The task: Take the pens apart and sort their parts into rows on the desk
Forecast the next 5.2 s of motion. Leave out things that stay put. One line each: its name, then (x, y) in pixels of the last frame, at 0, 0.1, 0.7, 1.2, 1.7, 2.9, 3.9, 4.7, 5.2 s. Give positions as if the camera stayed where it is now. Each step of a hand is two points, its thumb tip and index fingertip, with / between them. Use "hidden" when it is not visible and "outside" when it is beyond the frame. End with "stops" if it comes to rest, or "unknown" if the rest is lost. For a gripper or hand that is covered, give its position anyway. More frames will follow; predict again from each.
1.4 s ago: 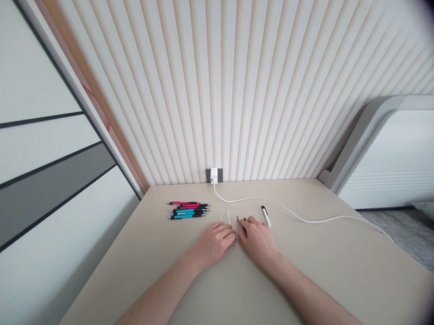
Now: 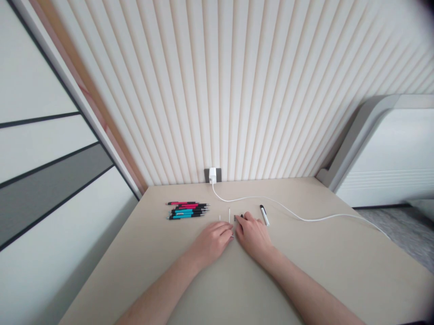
left hand: (232, 237)/(235, 234) (232, 237)/(235, 234) (229, 238)/(233, 236) (230, 237)/(234, 236) (230, 237)/(233, 236) (230, 229)/(224, 231) (188, 217)/(190, 216) (187, 222)/(191, 220) (188, 225)/(192, 224)
right hand: (241, 225)/(237, 221) (241, 225)/(237, 222) (242, 224)/(238, 223) (243, 219)/(240, 214) (236, 221)/(234, 219) (231, 232)/(222, 227) (256, 216)/(250, 213) (265, 218)/(262, 216) (259, 219)/(256, 218)

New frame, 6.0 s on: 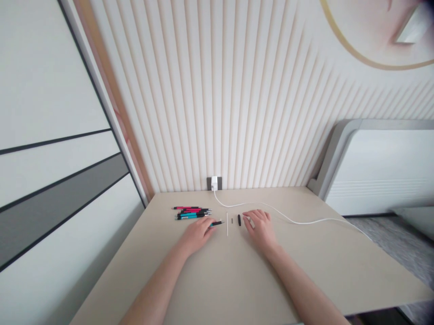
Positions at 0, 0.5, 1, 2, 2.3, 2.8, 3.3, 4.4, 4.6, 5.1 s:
teal pen barrel: (211, 225) (220, 231) stops
black pen grip with metal tip: (217, 223) (224, 231) (225, 231) (229, 231) (229, 231) (229, 232) (227, 232) (231, 231) stops
left hand: (214, 228)/(217, 224) (222, 234)/(223, 232) (222, 233)/(223, 231) (218, 233)/(221, 233) (217, 230)/(222, 228) (220, 235)/(224, 232) (217, 234)/(221, 231) stops
right hand: (245, 218)/(242, 217) (228, 230)/(232, 238) (227, 231)/(228, 235) (232, 230)/(230, 234) (232, 228)/(234, 242) (232, 232)/(231, 237) (232, 230)/(230, 235) (230, 235)/(227, 231) (231, 233)/(230, 232) (233, 231)/(231, 232)

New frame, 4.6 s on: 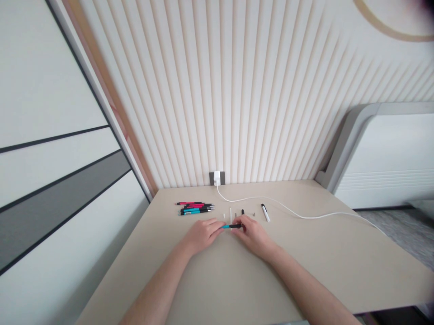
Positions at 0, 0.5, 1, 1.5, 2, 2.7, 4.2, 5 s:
black pen grip with metal tip: (236, 226) (237, 225) (255, 210) (251, 214) (256, 213) (252, 216) (245, 226) (245, 232)
left hand: (222, 230)/(226, 226) (222, 229)/(226, 224) (215, 226)/(230, 216) (216, 227)/(230, 217) (222, 227)/(231, 219) (226, 231)/(228, 232) (228, 228)/(225, 228) (227, 231)/(229, 227)
right hand: (235, 228)/(234, 228) (237, 227)/(235, 228) (248, 208)/(247, 211) (243, 213)/(239, 215) (248, 208)/(245, 217) (243, 212)/(243, 221) (241, 222)/(237, 221) (240, 227)/(235, 224)

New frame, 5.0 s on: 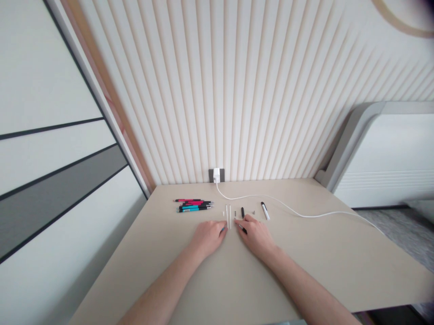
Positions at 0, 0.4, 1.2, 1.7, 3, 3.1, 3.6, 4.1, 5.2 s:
left hand: (226, 229)/(228, 225) (228, 228)/(230, 224) (230, 230)/(231, 224) (230, 230)/(232, 224) (230, 230)/(232, 223) (230, 230)/(232, 223) (230, 230)/(232, 223) (230, 229)/(232, 222) (231, 223)/(239, 215)
right hand: (239, 226)/(234, 223) (239, 227)/(236, 226) (240, 225)/(237, 222) (240, 225)/(238, 223) (242, 225)/(238, 220) (241, 225)/(238, 220) (242, 224)/(239, 218) (241, 223)/(242, 227) (241, 224)/(240, 226)

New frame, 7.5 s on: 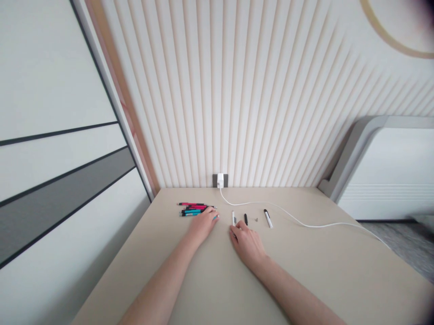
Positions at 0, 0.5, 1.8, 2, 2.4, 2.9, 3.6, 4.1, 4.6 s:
teal pen barrel: (216, 218) (209, 217) (192, 211) (189, 210) (194, 211) (200, 213) (215, 226) (215, 226) (224, 233)
bunch of red and teal pens: (195, 208) (196, 207) (198, 206) (195, 204) (188, 200) stops
teal pen with black grip: (191, 214) (185, 214) hidden hidden hidden (177, 209) (179, 213) stops
left hand: (218, 218)/(220, 217) (213, 218)/(215, 217) (196, 210)/(201, 205) (192, 208)/(198, 203) (187, 205)/(191, 199) (203, 212)/(205, 206) (218, 225)/(221, 226) (221, 226)/(224, 223) (231, 235)/(231, 229)

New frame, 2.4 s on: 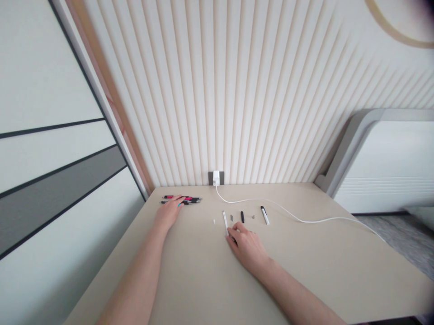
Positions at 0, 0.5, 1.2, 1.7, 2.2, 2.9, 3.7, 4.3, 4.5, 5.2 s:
teal pen barrel: (189, 211) (195, 212) (212, 225) (211, 225) (221, 232) stops
black pen grip with metal tip: hidden (235, 240) (234, 238) (238, 233) (238, 232) (239, 230) (235, 231) (236, 233) (233, 228) (236, 225)
left hand: (181, 204)/(186, 198) (199, 211)/(201, 205) (214, 224)/(218, 225) (217, 225)/(221, 221) (228, 233)/(228, 227) (227, 231)/(229, 224) (229, 231)/(226, 231) (227, 234)/(225, 236) (226, 230)/(223, 234) (223, 228)/(223, 232)
right hand: (230, 236)/(230, 238) (229, 236)/(229, 236) (227, 234)/(226, 235) (233, 228)/(232, 229) (235, 227)/(235, 229) (234, 225)/(233, 224) (233, 233)/(229, 237) (233, 234)/(231, 239) (236, 228)/(229, 230) (237, 227)/(231, 224)

